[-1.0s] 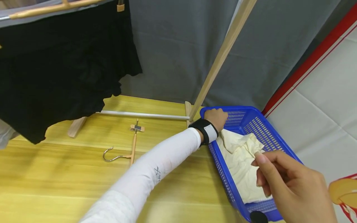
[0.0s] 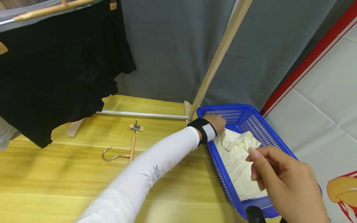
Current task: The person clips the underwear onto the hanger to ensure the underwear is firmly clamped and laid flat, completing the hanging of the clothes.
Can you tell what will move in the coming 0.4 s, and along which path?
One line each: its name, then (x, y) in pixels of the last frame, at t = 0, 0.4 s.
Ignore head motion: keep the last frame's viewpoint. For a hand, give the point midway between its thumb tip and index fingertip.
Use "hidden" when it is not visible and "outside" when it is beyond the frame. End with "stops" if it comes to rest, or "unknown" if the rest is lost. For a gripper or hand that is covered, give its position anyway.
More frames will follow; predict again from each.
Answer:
left hand: (222, 127) (234, 121)

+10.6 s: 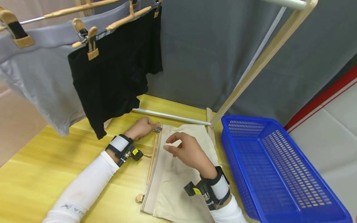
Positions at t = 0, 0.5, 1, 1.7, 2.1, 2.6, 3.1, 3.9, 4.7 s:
wooden clip hanger: (153, 156) (153, 156) (153, 156) (152, 155) (154, 153) (154, 152) (157, 150) (160, 147) (161, 149)
cream underwear: (178, 173) (178, 173) (189, 165) (188, 166) (191, 166) (193, 164) stops
left hand: (155, 128) (152, 147) (149, 170) (139, 201) (136, 194) (136, 194) (137, 182) (139, 176) (142, 181)
right hand: (167, 145) (154, 193) (154, 214) (158, 219) (154, 216) (160, 208) (163, 201) (160, 202) (154, 203)

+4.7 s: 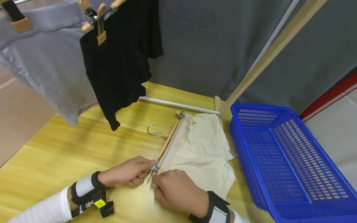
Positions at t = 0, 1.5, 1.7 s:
wooden clip hanger: (168, 139) (179, 130) hidden
cream underwear: (201, 155) (189, 164) hidden
left hand: (150, 169) (162, 171) unknown
right hand: (161, 191) (178, 130) unknown

